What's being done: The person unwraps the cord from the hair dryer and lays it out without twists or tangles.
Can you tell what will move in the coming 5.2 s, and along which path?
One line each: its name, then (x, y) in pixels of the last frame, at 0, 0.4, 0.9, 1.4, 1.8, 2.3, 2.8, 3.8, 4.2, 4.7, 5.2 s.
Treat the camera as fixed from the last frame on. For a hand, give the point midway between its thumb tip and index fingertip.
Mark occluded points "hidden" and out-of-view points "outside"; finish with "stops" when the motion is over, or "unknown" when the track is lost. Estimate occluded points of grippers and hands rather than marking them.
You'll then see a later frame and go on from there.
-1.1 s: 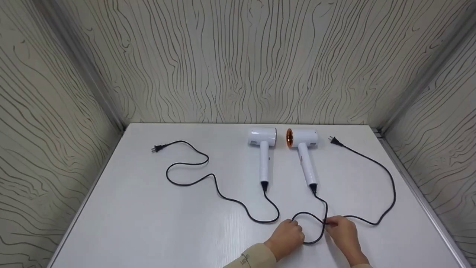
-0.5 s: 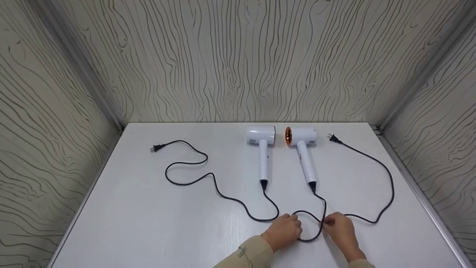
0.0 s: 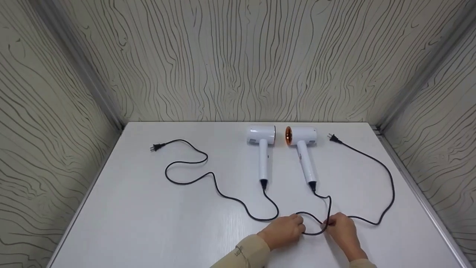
black hair dryer power cord: (321, 222) (321, 225) (324, 232) (327, 234) (329, 231) (331, 226) (334, 227) (336, 228) (335, 221) (324, 209) (324, 209)
left hand: (305, 236) (306, 219) (295, 214) (291, 216) (299, 209) (306, 207) (334, 225) (287, 213) (286, 212) stops
right hand: (330, 232) (333, 238) (338, 244) unknown

